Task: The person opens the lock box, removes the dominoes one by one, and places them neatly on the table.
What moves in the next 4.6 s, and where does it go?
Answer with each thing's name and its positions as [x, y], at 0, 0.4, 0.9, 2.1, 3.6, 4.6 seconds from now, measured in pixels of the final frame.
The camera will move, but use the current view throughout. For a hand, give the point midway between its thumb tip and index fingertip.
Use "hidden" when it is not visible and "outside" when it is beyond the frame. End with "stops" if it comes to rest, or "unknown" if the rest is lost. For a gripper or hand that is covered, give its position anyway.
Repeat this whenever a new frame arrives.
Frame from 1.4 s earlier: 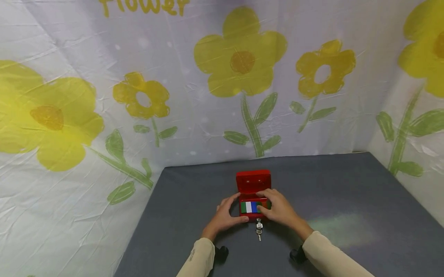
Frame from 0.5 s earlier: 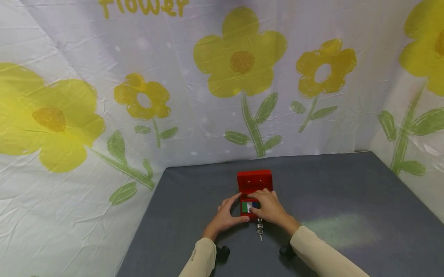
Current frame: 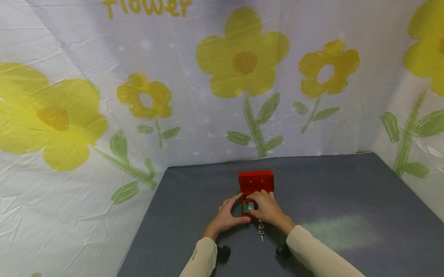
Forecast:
green domino: [246, 208] [246, 208] [246, 207] [247, 206] [247, 205] [254, 203]

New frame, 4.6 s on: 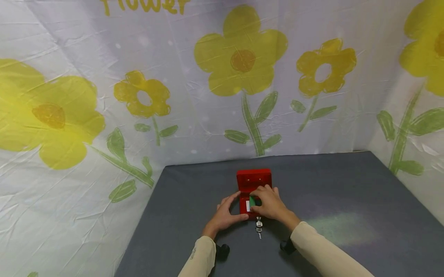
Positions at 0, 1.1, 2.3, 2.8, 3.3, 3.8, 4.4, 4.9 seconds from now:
green domino: [252, 202] [259, 199] [269, 197] [275, 196] [280, 196] [284, 199] stops
right hand: [246, 202] [253, 199] [262, 196] [268, 195] [274, 195] [278, 197] stops

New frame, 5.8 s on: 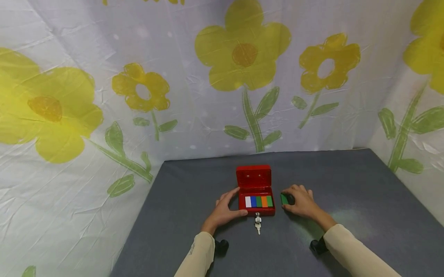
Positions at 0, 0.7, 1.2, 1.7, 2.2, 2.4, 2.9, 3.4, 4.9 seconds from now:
right hand: [277, 198] [277, 198] [274, 194] [271, 192] [264, 193] [261, 194] [255, 196] [250, 198] [242, 201]

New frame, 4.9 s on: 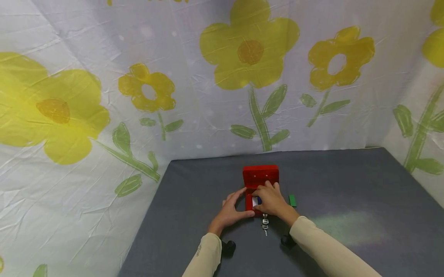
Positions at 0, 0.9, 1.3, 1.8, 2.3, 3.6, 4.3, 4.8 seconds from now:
white domino: [255, 202] [254, 199] [255, 197] [258, 196] [262, 195] [273, 195] [280, 194] [287, 194]
right hand: [249, 202] [247, 200] [248, 197] [251, 196] [254, 196] [265, 194] [271, 193] [279, 192]

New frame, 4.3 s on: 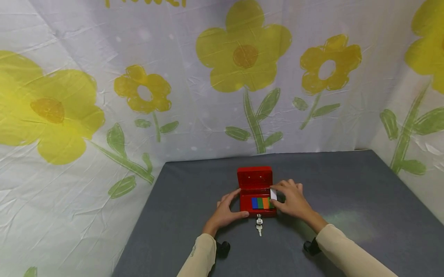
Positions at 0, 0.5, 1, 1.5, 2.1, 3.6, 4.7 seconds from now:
white domino: [273, 195] [280, 194] [290, 197] [292, 200] [290, 201] hidden [291, 201]
right hand: [265, 194] [272, 193] [282, 195] [284, 199] [283, 200] [267, 195] [255, 199]

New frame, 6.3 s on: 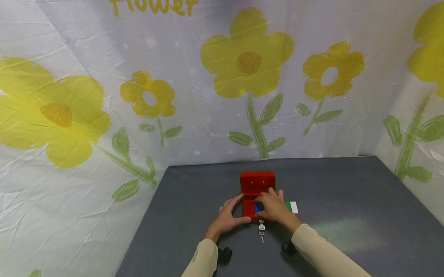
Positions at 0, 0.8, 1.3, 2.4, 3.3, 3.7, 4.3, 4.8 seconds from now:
blue domino: [257, 208] [257, 208] [257, 206] [261, 204] [267, 202] [270, 200] [275, 200] [282, 199]
right hand: [251, 208] [251, 208] [250, 206] [254, 203] [260, 201] [263, 200] [268, 199] [275, 198]

